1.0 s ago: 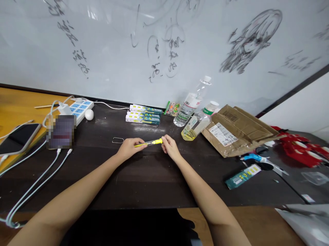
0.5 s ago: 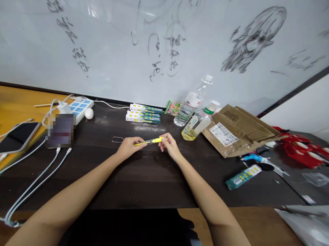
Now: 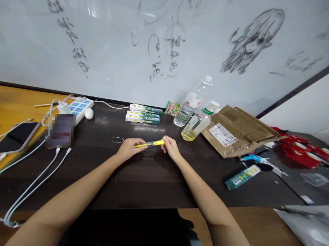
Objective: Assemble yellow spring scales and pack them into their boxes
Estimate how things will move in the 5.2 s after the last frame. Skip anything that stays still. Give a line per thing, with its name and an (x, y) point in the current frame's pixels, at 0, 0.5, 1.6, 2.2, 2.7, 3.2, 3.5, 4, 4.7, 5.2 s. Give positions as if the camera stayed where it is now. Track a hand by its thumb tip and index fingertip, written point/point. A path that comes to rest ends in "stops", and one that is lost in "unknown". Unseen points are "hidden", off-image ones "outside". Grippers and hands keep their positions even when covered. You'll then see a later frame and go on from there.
yellow spring scale: (150, 143) (149, 141) (150, 143) (149, 140) (151, 144) (150, 144) (150, 145) (150, 145) (153, 150) (147, 145)
left hand: (147, 147)/(146, 146) (145, 144)/(143, 144) (147, 146)/(146, 144) (145, 144)/(144, 143) (147, 147)/(146, 145) (147, 147)/(145, 146) (146, 147)/(143, 147) (144, 144)/(138, 147) (153, 154)/(158, 145) (149, 150)/(151, 140)
right hand: (163, 137)/(164, 146) (162, 139)/(159, 136) (163, 138)/(164, 143) (164, 138)/(164, 138) (166, 136)/(164, 146) (163, 137)/(165, 148) (163, 138)/(164, 151) (163, 139)/(163, 148) (162, 141)/(161, 148) (152, 141)/(154, 147)

